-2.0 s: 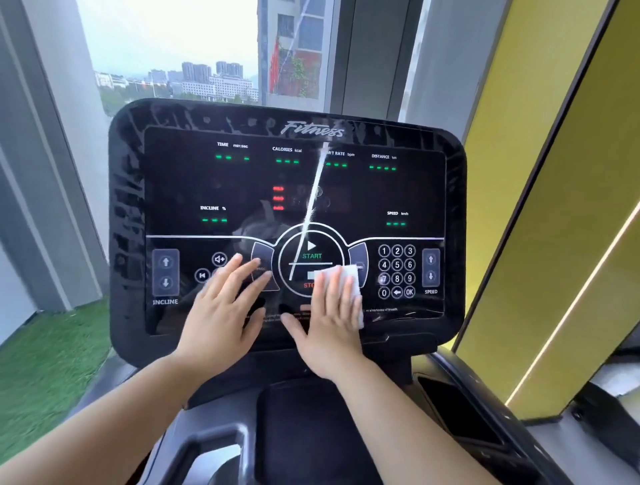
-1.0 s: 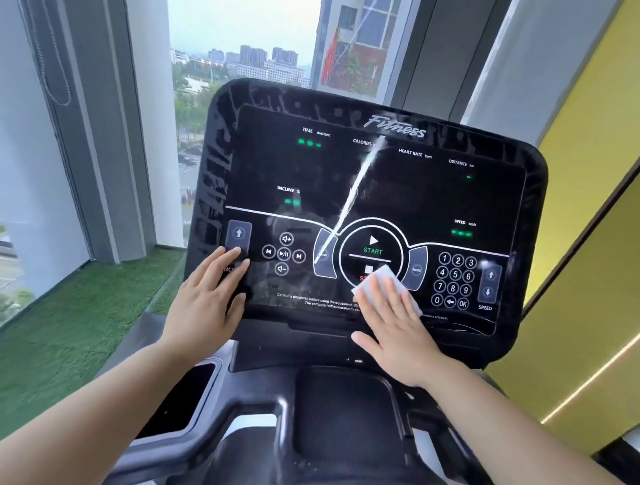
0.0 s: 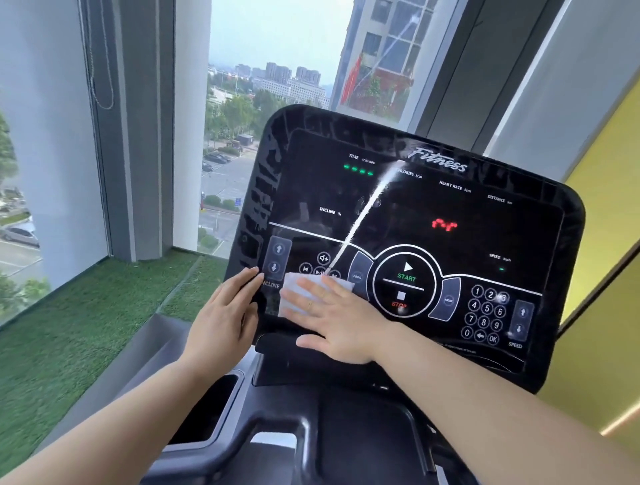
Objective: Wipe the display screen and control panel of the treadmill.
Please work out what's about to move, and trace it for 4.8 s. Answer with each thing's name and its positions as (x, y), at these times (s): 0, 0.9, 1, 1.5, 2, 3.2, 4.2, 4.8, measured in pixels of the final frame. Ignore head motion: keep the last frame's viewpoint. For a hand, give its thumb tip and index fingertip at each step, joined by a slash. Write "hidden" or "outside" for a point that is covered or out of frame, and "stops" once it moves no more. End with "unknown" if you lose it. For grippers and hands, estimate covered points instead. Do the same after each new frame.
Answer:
white cleaning wipe: (311, 296) (364, 230) (347, 225) (463, 233) (451, 267) (384, 283) (336, 339) (414, 297)
left hand: (252, 302)/(260, 278) (271, 294)/(271, 272) (280, 291)/(279, 268) (325, 293)/(324, 272) (355, 307)/(351, 282) (312, 307)/(313, 281) (317, 319)/(316, 336) (346, 335)/(350, 319)
right hand: (300, 340)/(275, 302) (316, 245)/(343, 210) (305, 248)/(322, 207) (425, 239)/(444, 209) (415, 279)/(435, 249) (365, 303)/(375, 289) (347, 316)/(336, 324) (420, 284)/(407, 290)

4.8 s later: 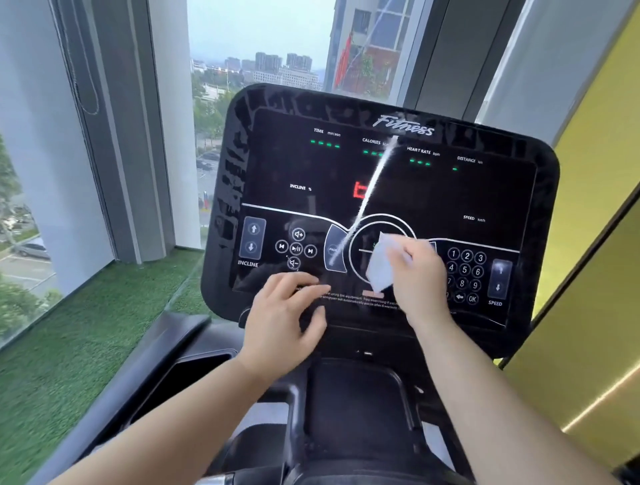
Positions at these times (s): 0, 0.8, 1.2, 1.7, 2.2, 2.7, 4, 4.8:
white cleaning wipe: (385, 262) (288, 282) (352, 233) (323, 293) (470, 309) (440, 374) (435, 384) (430, 384)
left hand: (319, 302)/(325, 288) (269, 295)/(271, 282) (266, 298)/(269, 280) (304, 314)/(303, 300) (337, 336)/(338, 330) (398, 402)/(406, 384) (390, 412)/(406, 379) (387, 410)/(405, 374)
right hand: (390, 250)/(376, 255) (306, 292)/(291, 288) (358, 239)/(346, 234) (334, 297)/(324, 300) (494, 322)/(470, 309) (455, 383)/(434, 378) (437, 390)/(425, 371) (421, 411)/(406, 376)

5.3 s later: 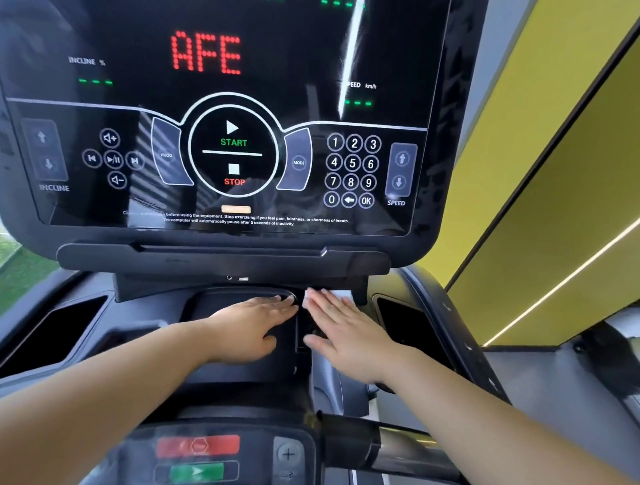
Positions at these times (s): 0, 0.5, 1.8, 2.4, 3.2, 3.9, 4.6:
white cleaning wipe: (329, 300) (339, 306) (378, 338) (388, 312) (405, 364) (413, 375) (446, 382)
left hand: (279, 330)/(303, 293) (300, 323)/(323, 295) (329, 338)/(345, 305) (328, 346)/(346, 306) (349, 349)/(369, 314) (357, 349)/(370, 314) (374, 366)/(397, 344)
right hand: (304, 335)/(305, 293) (310, 339)/(312, 300) (378, 358)/(359, 327) (364, 312)/(369, 293) (388, 377)/(379, 344) (377, 379)/(383, 348) (416, 383)/(414, 357)

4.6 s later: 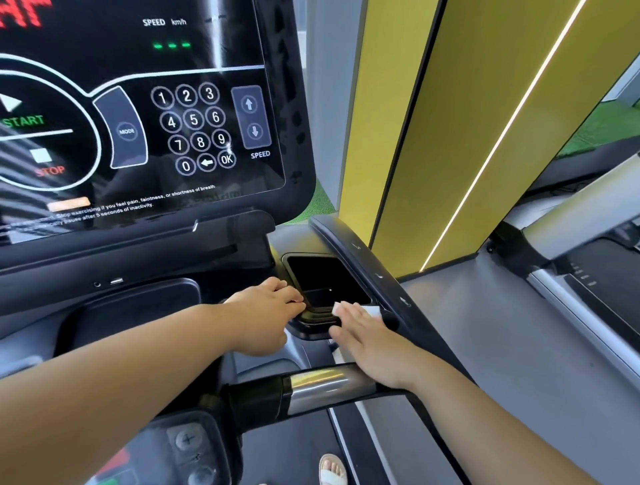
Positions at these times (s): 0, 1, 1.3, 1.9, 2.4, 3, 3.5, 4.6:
white cleaning wipe: (358, 313) (357, 308) (360, 307) (365, 311) (377, 315) (413, 284) (376, 312) (373, 230)
left hand: (291, 322)/(311, 294) (299, 322)/(311, 303) (298, 325)/(308, 305) (315, 327)/(315, 311) (320, 327)/(317, 310) (333, 318)/(330, 308) (343, 324)/(348, 307) (343, 262)/(342, 240)
right hand: (329, 324)/(329, 301) (346, 321)/(333, 301) (359, 316)/(341, 299) (366, 313)/(349, 311) (382, 320)/(359, 298) (417, 272)/(406, 265) (384, 308)/(375, 303) (376, 222)/(365, 223)

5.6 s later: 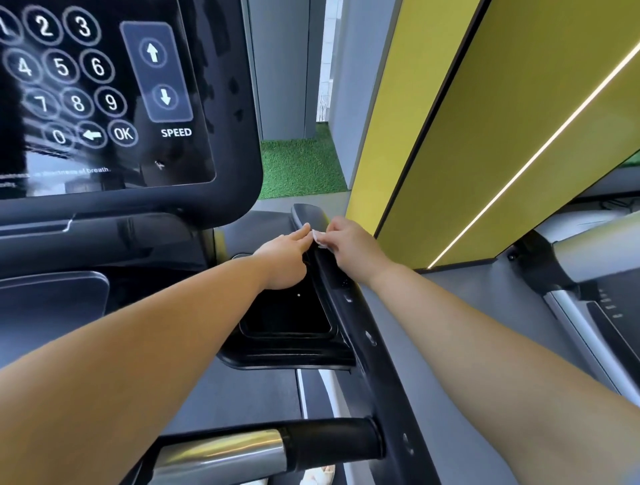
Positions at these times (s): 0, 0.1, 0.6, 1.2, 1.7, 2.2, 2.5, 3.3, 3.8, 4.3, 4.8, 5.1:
white cleaning wipe: (320, 238) (323, 251) (325, 258) (331, 284) (334, 285) (338, 297) (332, 278) (353, 316) (354, 329) (357, 333) (362, 342) (349, 313)
left hand: (295, 259)/(314, 226) (295, 259)/(312, 226) (293, 254)/(309, 226) (295, 258)/(313, 227) (297, 260)/(314, 226) (305, 267)/(319, 233) (311, 279)/(323, 245) (304, 283)/(325, 246) (304, 284)/(324, 246) (306, 286)/(324, 247) (315, 295)/(333, 256) (328, 311)/(342, 276)
right hand: (318, 239)/(325, 249) (320, 252)/(332, 263) (320, 254)/(327, 261) (327, 277)/(337, 285) (328, 279)/(332, 284) (339, 295)/(335, 299) (329, 276)/(328, 277) (351, 314)/(352, 317) (352, 330)/(358, 329) (358, 334)/(351, 334) (364, 342)/(357, 339) (349, 312)/(355, 312)

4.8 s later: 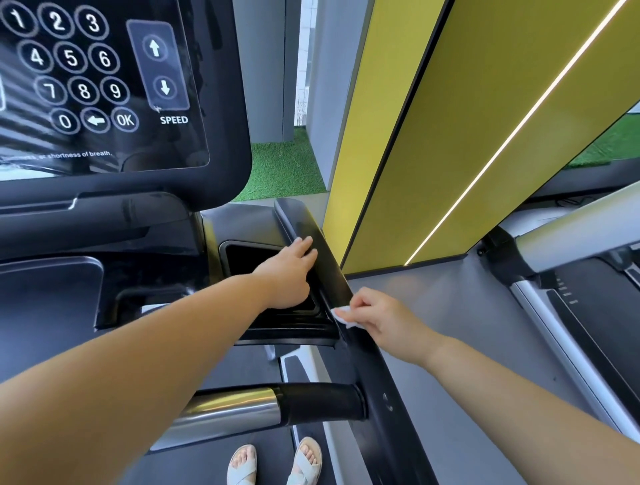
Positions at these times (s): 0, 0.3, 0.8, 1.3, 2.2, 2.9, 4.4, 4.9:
white cleaning wipe: (344, 316) (332, 292) (336, 300) (353, 328) (373, 348) (374, 356) (403, 464) (391, 445)
left hand: (300, 277)/(315, 241) (312, 291)/(324, 259) (306, 296)/(322, 260) (305, 297)/(322, 260) (350, 373)/(362, 338) (348, 373)/(358, 330) (346, 371)/(360, 330) (335, 363)/(354, 324)
right hand: (346, 315)/(339, 315) (331, 290)/(337, 292) (334, 298)/(346, 303) (360, 325)/(348, 329) (368, 349)/(366, 326) (375, 360)/(371, 361) (397, 450)/(392, 455) (385, 440)/(380, 446)

